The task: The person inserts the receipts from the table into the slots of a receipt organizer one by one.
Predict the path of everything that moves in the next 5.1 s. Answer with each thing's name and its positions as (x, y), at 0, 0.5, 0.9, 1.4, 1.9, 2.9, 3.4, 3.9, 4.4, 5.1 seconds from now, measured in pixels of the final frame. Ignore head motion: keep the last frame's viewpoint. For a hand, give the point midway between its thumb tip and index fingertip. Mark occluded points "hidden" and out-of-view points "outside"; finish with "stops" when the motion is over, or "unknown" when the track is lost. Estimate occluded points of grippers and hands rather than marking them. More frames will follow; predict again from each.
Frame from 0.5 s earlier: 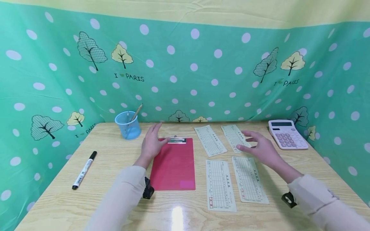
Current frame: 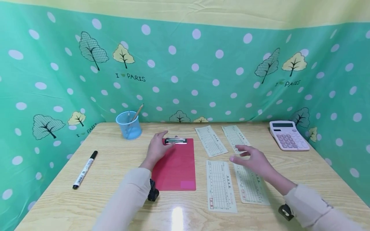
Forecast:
red clipboard: (174, 163) (174, 163) (174, 163) (175, 163) (175, 165) (177, 168) (178, 169) (179, 169) (177, 170) (177, 171)
left hand: (168, 138) (170, 141) (171, 142) (170, 142) (170, 143) (172, 145) stops
right hand: (232, 153) (225, 163) (224, 167) (222, 173) stops

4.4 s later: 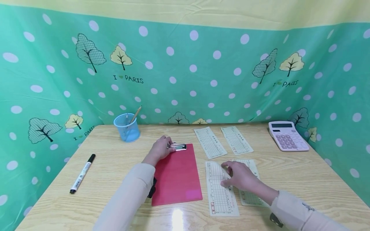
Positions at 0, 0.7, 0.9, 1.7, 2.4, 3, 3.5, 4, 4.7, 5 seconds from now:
paper receipt: (221, 187) (222, 189) (218, 182) (215, 176) (193, 177) (185, 180) (183, 183) (183, 184) (181, 175) (179, 170)
right hand: (220, 176) (221, 176) (221, 175) (214, 167) (189, 168) (179, 171) (175, 173) (190, 179) (190, 170) (189, 166)

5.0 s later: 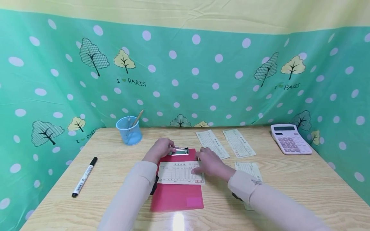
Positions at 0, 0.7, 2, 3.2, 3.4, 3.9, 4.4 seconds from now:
paper receipt: (181, 173) (179, 162) (179, 159) stops
right hand: (191, 169) (189, 158) (189, 153) (188, 157) stops

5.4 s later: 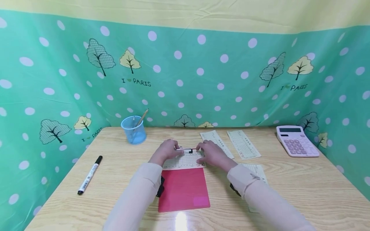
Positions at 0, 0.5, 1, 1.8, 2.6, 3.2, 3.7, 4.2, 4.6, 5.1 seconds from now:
paper receipt: (256, 173) (256, 173) (256, 173) (256, 173) (258, 187) stops
right hand: (194, 158) (204, 156) (220, 154) (254, 164) (260, 175) (259, 177) (259, 176) (263, 182) (263, 181) (263, 187)

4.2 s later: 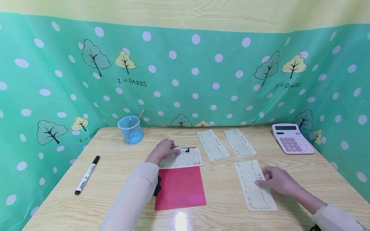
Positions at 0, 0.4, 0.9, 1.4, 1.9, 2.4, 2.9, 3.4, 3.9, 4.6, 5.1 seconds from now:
paper receipt: (254, 185) (256, 186) (255, 185) (254, 186) (251, 177) (228, 165) (205, 163) (190, 170) (182, 168) (180, 166) (180, 166)
right hand: (258, 180) (257, 178) (258, 185) (261, 185) (259, 176) (236, 161) (214, 158) (198, 163) (188, 161) stops

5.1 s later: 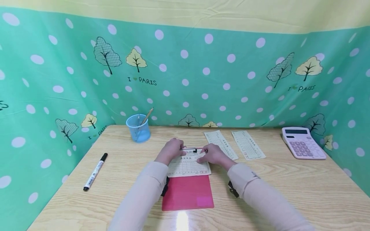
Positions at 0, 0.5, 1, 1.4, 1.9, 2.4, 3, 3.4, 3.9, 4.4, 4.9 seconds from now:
paper receipt: (188, 166) (188, 165) (188, 164) (187, 163) (187, 161) stops

